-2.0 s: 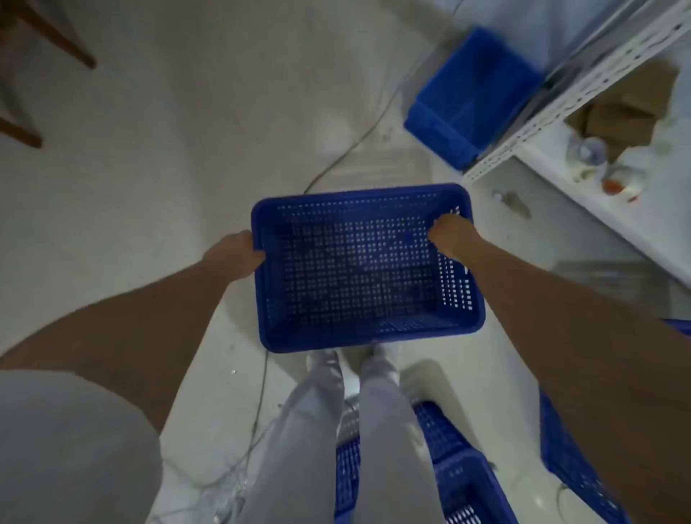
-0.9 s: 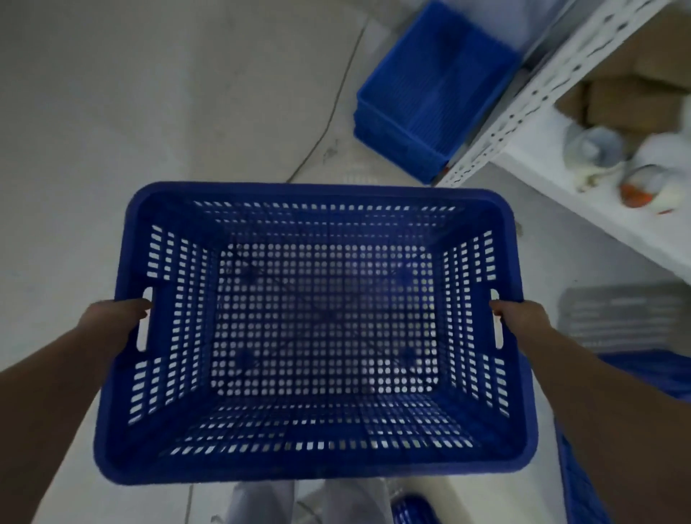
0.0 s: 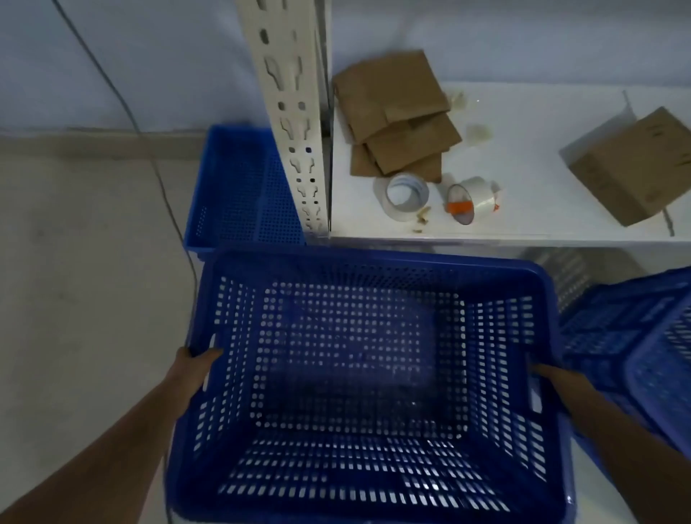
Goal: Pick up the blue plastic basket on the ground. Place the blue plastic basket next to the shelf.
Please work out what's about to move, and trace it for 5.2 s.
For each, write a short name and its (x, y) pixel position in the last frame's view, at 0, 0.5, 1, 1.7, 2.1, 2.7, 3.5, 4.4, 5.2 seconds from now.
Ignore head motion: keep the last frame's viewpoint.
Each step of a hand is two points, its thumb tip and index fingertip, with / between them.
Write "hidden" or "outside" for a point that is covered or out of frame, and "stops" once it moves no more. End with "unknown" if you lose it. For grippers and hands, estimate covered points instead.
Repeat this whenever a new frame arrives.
blue perforated plastic basket: (369, 384) (371, 373) (379, 374) (365, 369) (372, 370) (367, 368) (346, 270) stops
left hand: (222, 345)/(201, 355) (235, 340)/(217, 352) (252, 361)/(233, 370) (239, 372)/(183, 354) (232, 377)/(210, 365) (298, 393)/(290, 396) outside outside outside
right hand: (524, 368)/(531, 379) (528, 343)/(531, 351) (536, 356)/(541, 348) (525, 395)/(539, 395) (531, 379)/(538, 378) (526, 412)/(528, 407) outside outside outside

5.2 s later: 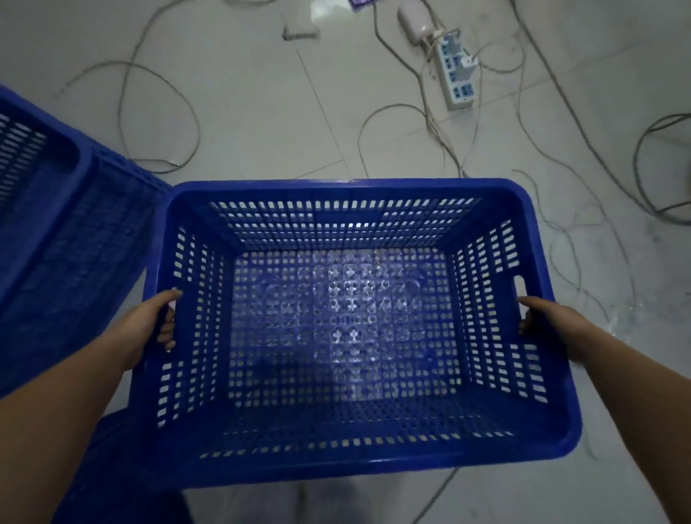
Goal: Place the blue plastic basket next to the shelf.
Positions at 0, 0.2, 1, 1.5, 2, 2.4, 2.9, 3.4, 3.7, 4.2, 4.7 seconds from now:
blue perforated plastic basket: (354, 330) (325, 326) outside outside outside outside outside outside outside outside outside
left hand: (184, 292)/(167, 319) (133, 322)/(117, 346) outside unknown
right hand: (517, 299)/(528, 323) (500, 275)/(506, 292) (166, 217)/(155, 239) unknown

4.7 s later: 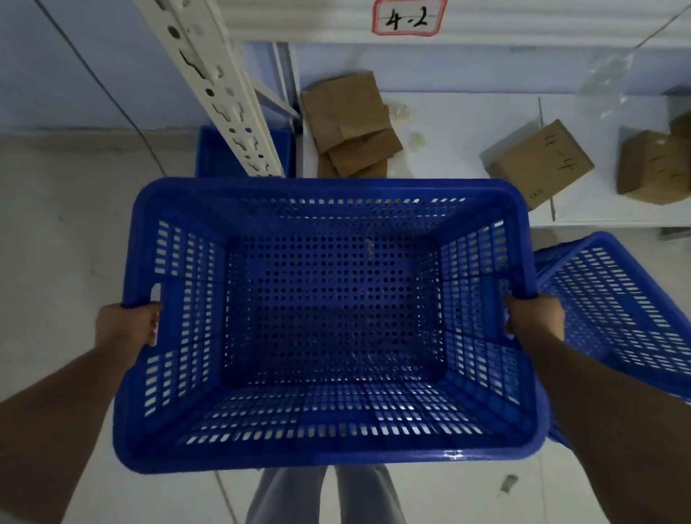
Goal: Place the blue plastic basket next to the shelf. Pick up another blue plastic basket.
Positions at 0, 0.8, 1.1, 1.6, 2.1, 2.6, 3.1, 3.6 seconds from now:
blue perforated plastic basket: (333, 322) (331, 322) (331, 312) (329, 307) (350, 304) stops
left hand: (162, 307)/(158, 315) (303, 438)/(286, 459) (319, 434)/(298, 438) (316, 435)/(308, 410) (286, 437)/(271, 439) (406, 454)/(389, 498) outside outside
right hand: (504, 294)/(510, 309) (358, 438)/(369, 427) (354, 424)/(365, 426) (357, 423)/(369, 420) (380, 435)/(387, 440) outside outside outside

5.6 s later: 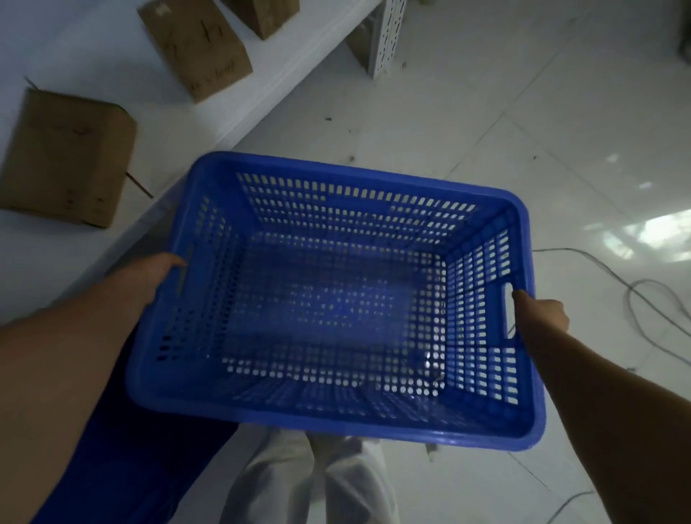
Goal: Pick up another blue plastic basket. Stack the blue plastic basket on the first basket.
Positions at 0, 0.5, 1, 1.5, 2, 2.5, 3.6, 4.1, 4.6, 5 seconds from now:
blue perforated plastic basket: (345, 303) (327, 338) hidden hidden hidden hidden hidden hidden hidden hidden
right hand: (512, 289)/(532, 314) outside unknown

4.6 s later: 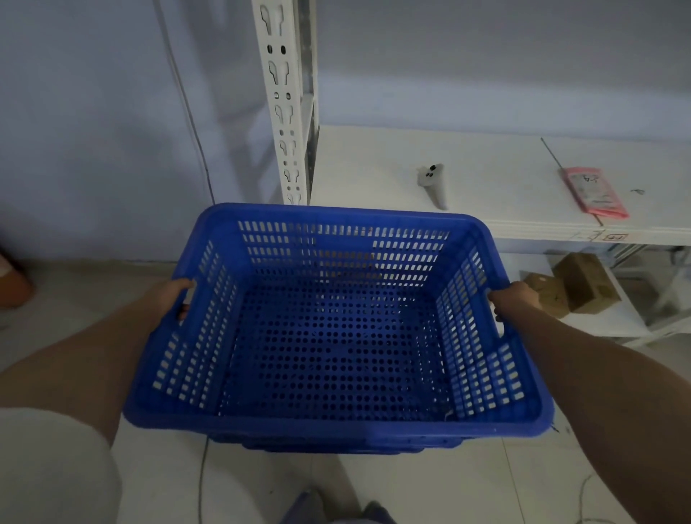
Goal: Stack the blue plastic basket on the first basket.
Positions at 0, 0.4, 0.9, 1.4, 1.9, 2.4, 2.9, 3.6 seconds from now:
left hand: (192, 286)/(188, 294) (190, 290)/(186, 294) (196, 280)/(191, 303) (222, 325)/(183, 308) (327, 400)/(304, 429) (326, 396)/(310, 424) (357, 452)/(325, 423) (358, 458)/(326, 431)
right hand: (491, 293)/(498, 296) (490, 298)/(497, 303) (494, 285)/(499, 292) (480, 326)/(518, 306) (403, 396)/(409, 412) (400, 387)/(422, 418) (399, 458)/(424, 446) (404, 474)/(417, 434)

